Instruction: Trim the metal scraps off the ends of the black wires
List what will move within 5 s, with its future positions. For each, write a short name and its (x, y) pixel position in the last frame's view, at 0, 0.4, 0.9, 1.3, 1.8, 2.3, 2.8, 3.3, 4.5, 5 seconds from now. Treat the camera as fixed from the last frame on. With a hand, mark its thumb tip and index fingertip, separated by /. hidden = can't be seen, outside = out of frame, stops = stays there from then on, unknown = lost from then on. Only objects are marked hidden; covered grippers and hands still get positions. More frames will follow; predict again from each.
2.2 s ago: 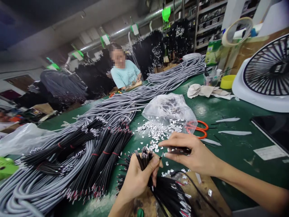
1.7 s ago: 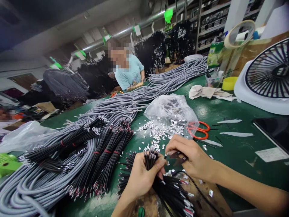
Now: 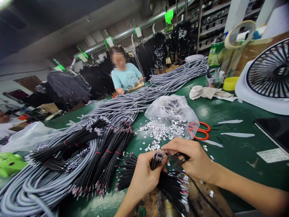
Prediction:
bundle of black wires: (158, 172) (157, 167) (150, 157) (152, 159) (153, 165) (151, 165) (152, 165) (151, 166) (153, 164) (153, 162)
small dark snips: (178, 156) (175, 150) (187, 128) (176, 157) (178, 150) (178, 150) (175, 148) (176, 149) (175, 149) (177, 145)
left hand: (164, 158)/(165, 167) (164, 154)/(164, 158) (160, 144)/(160, 149) (158, 145)/(157, 151) (160, 147)/(156, 156) (156, 146)/(155, 158) (158, 148)/(156, 160) (158, 147)/(159, 157) (161, 149)/(159, 151) (161, 146)/(159, 154)
right hand: (172, 158)/(163, 151) (174, 153)/(163, 147) (177, 130)/(171, 126) (171, 158)/(173, 164) (171, 149)/(161, 143) (169, 150)/(160, 142) (165, 148)/(160, 144) (166, 149)/(162, 148) (169, 150)/(168, 153) (173, 142)/(165, 137)

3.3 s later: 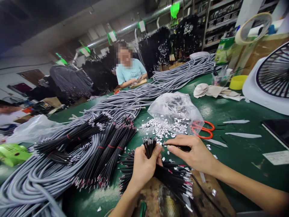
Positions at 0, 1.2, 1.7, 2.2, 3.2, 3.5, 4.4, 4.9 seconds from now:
left hand: (162, 144)/(161, 154) (164, 146)/(161, 149) (164, 143)/(161, 151) (163, 144)/(161, 154) (166, 147)/(166, 159) (167, 147)/(166, 161) (169, 152)/(163, 155) (173, 155)/(169, 155)
right hand: (170, 147)/(165, 145) (172, 147)/(171, 151) (177, 140)/(168, 134) (171, 145)/(165, 134) (174, 146)/(169, 145) (180, 149)/(170, 147) (172, 146)/(170, 149) (174, 150)/(172, 154)

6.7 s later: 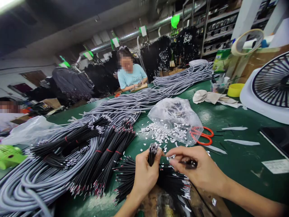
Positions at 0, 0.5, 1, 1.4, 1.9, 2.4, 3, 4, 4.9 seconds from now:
bundle of black wires: (155, 167) (155, 168) (154, 169) (154, 169) (155, 173) (157, 172) stops
small dark snips: (186, 162) (183, 160) (180, 154) (181, 155) (184, 153) (181, 154) (183, 154) (179, 147) (184, 150)
left hand: (161, 150)/(161, 161) (161, 151)/(162, 162) (160, 151)/(161, 160) (163, 153)/(160, 159) (165, 154)/(164, 168) (170, 158)/(165, 165) (172, 159)/(166, 167) (171, 159)/(167, 164) (167, 153)/(164, 164)
right hand: (174, 163)/(166, 157) (176, 158)/(162, 150) (170, 153)/(164, 147) (171, 153)/(164, 149) (170, 155)/(166, 155) (175, 155)/(170, 155) (174, 154)/(166, 151) (174, 155)/(171, 157) (172, 151)/(167, 146)

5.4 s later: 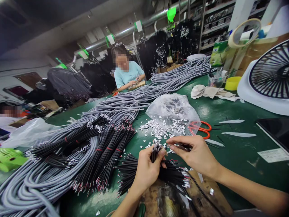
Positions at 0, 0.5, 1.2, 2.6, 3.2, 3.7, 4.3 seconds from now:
small dark snips: (182, 146) (186, 131) (179, 140) (180, 146) (179, 149) (183, 146) (181, 151)
left hand: (165, 148)/(164, 160) (165, 149)/(164, 159) (169, 151)/(167, 162) (162, 148)/(159, 157) (163, 150)/(157, 159) (163, 149)/(163, 162) (166, 153)/(166, 166)
right hand: (172, 147)/(167, 143) (185, 136)/(175, 128) (186, 142)/(172, 133) (170, 149)/(164, 139) (168, 149)/(161, 145) (170, 146)/(165, 143) (175, 149)/(170, 151)

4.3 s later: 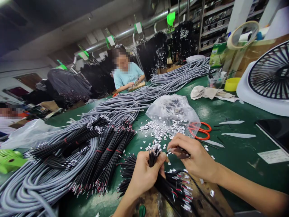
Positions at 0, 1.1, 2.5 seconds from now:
left hand: (166, 154)/(166, 167) (165, 149)/(159, 159) (167, 152)/(168, 166)
right hand: (175, 151)/(170, 152) (172, 157)/(171, 159) (170, 148)/(170, 150)

